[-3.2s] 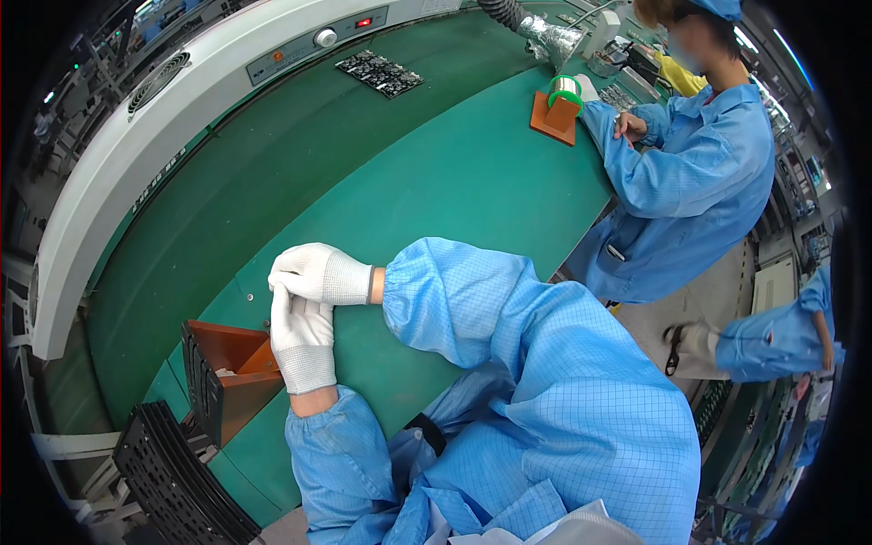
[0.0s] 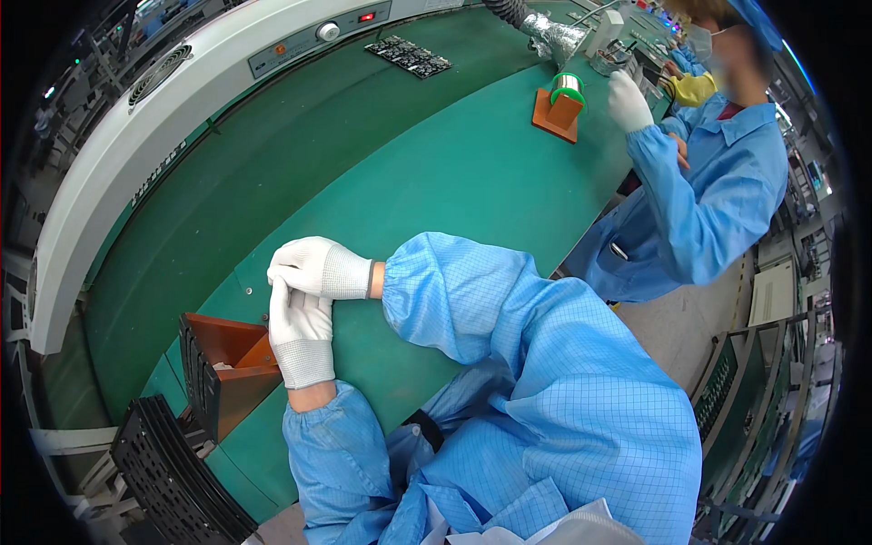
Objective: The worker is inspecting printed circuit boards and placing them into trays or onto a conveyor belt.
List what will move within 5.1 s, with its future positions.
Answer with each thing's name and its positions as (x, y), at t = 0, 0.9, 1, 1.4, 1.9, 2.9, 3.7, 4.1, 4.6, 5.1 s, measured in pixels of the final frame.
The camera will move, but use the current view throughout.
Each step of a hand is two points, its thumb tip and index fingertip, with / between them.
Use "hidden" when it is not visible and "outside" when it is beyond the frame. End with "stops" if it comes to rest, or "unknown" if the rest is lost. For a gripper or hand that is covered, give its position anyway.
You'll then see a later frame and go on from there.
right hand: (277, 275)/(279, 278) (278, 288)/(280, 289) (278, 289)/(279, 290) (275, 291)/(277, 292) (274, 293)/(276, 294) (290, 289)/(293, 292) (307, 278)/(302, 283) (317, 258)/(310, 264) (317, 254)/(314, 261) (318, 252)/(314, 256)

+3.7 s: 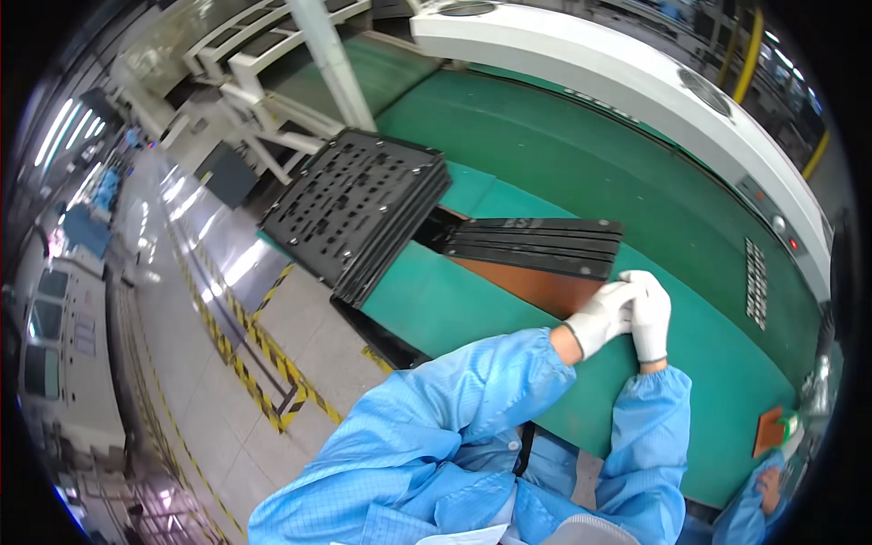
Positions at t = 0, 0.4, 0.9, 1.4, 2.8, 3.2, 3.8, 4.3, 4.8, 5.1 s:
left hand: (637, 287)/(645, 287) (650, 290)/(661, 287) (651, 292)/(662, 288) (651, 296)/(661, 291) stops

